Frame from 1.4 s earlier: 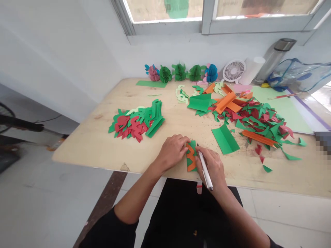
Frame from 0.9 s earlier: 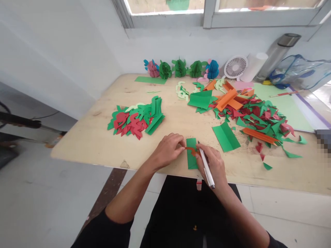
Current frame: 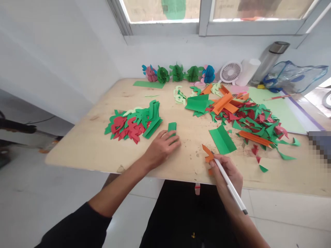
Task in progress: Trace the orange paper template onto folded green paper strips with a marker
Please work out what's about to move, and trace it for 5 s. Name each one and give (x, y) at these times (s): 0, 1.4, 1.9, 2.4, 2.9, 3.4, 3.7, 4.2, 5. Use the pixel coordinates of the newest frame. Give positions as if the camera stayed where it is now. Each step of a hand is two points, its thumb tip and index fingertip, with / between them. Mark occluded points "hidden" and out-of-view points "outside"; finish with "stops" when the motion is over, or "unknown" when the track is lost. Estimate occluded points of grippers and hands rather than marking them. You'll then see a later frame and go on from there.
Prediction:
white marker: (230, 185) hidden hidden (237, 192) (273, 199) (259, 186) (248, 183) (244, 183) (244, 177)
orange paper template: (209, 158) hidden hidden (215, 162) (249, 161) (233, 155) (225, 154) (221, 156) (221, 151)
folded green paper strip: (222, 140) (222, 140) (222, 140) (222, 140) (223, 145) (196, 141) (198, 161) (210, 166) (194, 140)

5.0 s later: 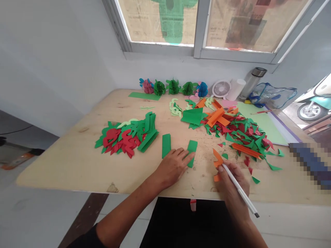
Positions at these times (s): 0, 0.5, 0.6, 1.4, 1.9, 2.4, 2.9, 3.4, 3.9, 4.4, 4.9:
white marker: (240, 189) (216, 163) (212, 160) (204, 161) (204, 162) (204, 162) (204, 162) (203, 163) (203, 167) (207, 166) (210, 166)
orange paper template: (218, 164) (201, 149) (196, 149) (194, 147) (194, 149) stops
left hand: (185, 164)/(194, 156) (195, 163)/(197, 164) (193, 163)/(196, 164) (192, 159)/(194, 150) (192, 159)/(193, 155) (191, 159)/(192, 157) (191, 159)/(192, 156) (191, 159)/(193, 154) (191, 159)/(194, 155) (190, 159)/(193, 155) (189, 156)/(192, 155)
right hand: (219, 166)/(221, 163) (202, 151)/(203, 149) (200, 149)/(200, 147) (198, 152)/(196, 149) (199, 152)/(196, 147) (199, 153)/(196, 146) (198, 153)/(195, 147) (198, 152)/(195, 148) (198, 157)/(194, 149) (199, 156)/(197, 150) (199, 156)/(197, 150)

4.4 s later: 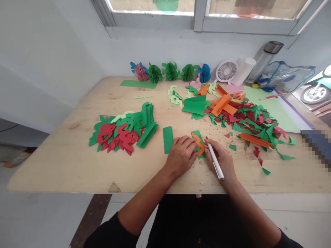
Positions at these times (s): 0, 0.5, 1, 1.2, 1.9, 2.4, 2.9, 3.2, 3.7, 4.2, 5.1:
white marker: (215, 161) (218, 161) (214, 162) (211, 164) (210, 164) (211, 162) (207, 159) stops
right hand: (206, 150)/(203, 143) (206, 150)/(204, 143) (205, 151)/(201, 144) (203, 151)/(198, 145) (203, 151)/(198, 145) (202, 150)/(198, 143) (202, 149)/(196, 139) stops

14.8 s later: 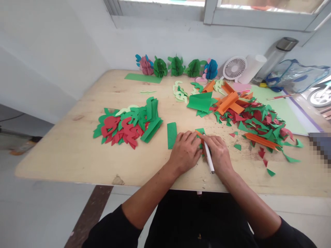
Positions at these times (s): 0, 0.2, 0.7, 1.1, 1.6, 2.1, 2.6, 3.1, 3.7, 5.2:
white marker: (209, 157) (209, 156) (221, 129) (217, 127) (215, 127) (214, 127) (214, 127) (214, 127) (213, 127) (222, 135)
right hand: (205, 146)/(198, 137) (205, 145)/(198, 137) (204, 128)/(203, 128) (200, 128)/(202, 129) (199, 128)/(200, 130) (199, 129)/(200, 130) (200, 129)/(200, 130) (200, 128)/(200, 130) (200, 129)/(200, 131) (207, 135)/(207, 136)

